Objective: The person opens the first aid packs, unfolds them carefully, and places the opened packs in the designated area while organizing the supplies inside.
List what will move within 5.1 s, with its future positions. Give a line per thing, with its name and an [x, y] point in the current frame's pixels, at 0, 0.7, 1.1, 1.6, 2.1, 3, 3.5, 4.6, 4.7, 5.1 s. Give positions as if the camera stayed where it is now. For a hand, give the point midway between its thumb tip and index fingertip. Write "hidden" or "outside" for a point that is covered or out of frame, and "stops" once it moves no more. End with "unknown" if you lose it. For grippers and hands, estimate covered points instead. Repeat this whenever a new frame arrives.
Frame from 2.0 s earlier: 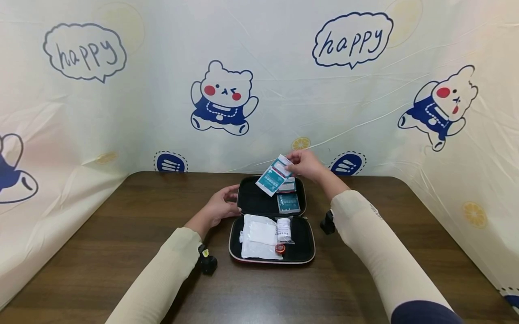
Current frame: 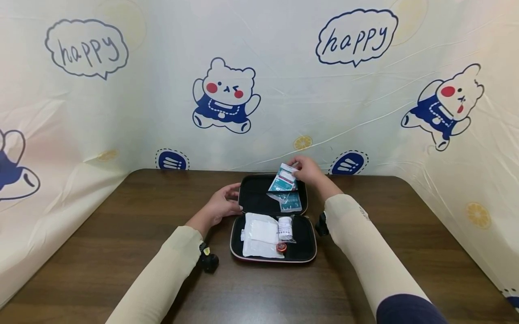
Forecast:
teal and white sachet: [282, 183] [282, 186] [278, 193] [276, 194] [277, 194] [278, 194] [281, 203] stops
right hand: [283, 170] [281, 170] [275, 178] [273, 179] [279, 176] [274, 186] [265, 195] [253, 217] stops

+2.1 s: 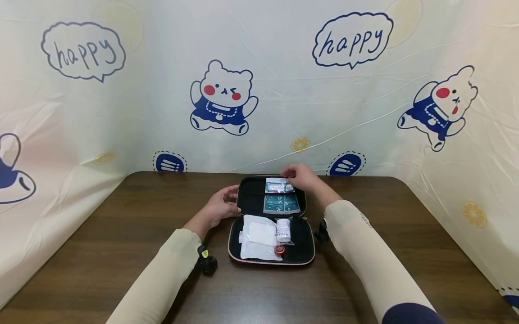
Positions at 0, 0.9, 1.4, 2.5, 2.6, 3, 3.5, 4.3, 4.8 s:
white gauze packet: [259, 238] [259, 238] [259, 238] [259, 238] [259, 238] [261, 235] [263, 227] [263, 199] [272, 186]
right hand: [277, 178] [272, 188] [263, 197] [251, 219] [251, 220] [253, 222] [257, 212] [265, 189] [274, 176]

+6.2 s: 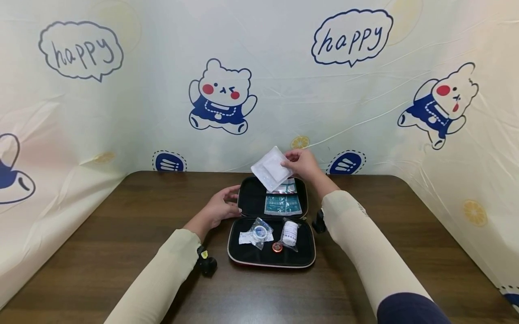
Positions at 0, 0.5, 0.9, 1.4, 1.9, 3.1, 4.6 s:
white gauze packet: [272, 169] [272, 176] [269, 182] [268, 182] [269, 181] [266, 190] [263, 196]
right hand: [274, 161] [271, 167] [265, 172] [267, 170] [270, 168] [264, 179] [272, 186]

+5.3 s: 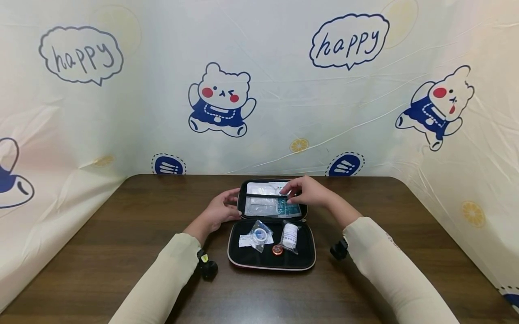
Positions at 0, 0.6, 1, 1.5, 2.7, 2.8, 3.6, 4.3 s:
wrapped white bandage roll: [289, 237] [289, 237] [289, 237] [291, 237] [294, 230] [294, 230] [290, 245] [278, 250]
left hand: [233, 203] [233, 203] [232, 202] [233, 202] [229, 206] [229, 207] [230, 226] [230, 227]
right hand: [278, 199] [284, 210] [285, 223] [284, 232] [293, 229] [293, 229] [288, 242] [275, 247]

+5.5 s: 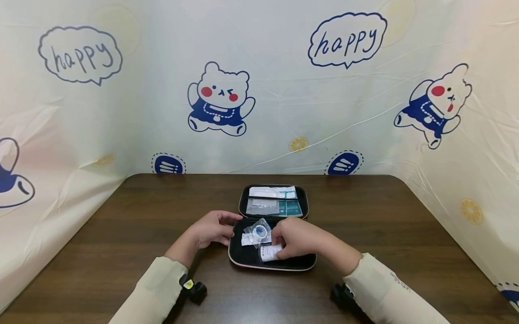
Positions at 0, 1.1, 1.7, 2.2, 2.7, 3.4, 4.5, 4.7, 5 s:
wrapped white bandage roll: [271, 252] [261, 247] [263, 244] [255, 245] stops
right hand: [268, 253] [260, 247] [265, 245] [257, 246] [259, 247] [261, 247] [275, 235] [282, 228] [291, 223]

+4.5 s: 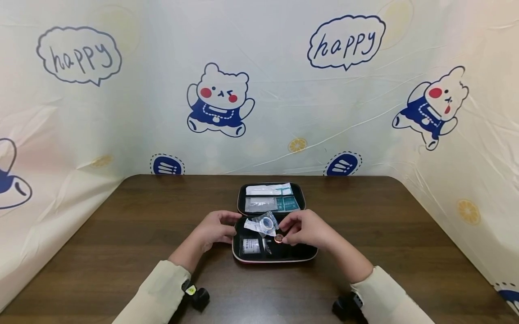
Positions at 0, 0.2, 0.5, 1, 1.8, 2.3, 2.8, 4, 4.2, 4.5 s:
tape roll in clear wrapper: [267, 223] [267, 223] [267, 223] [267, 223] [267, 223] [266, 223] [268, 224] [263, 221] [265, 227] [271, 237]
left hand: [231, 225] [230, 225] [229, 225] [228, 219] [247, 221] [254, 219] [258, 221] [253, 215] [256, 222] [260, 231]
right hand: [275, 236] [282, 229] [291, 224] [300, 220] [303, 222] [302, 225] stops

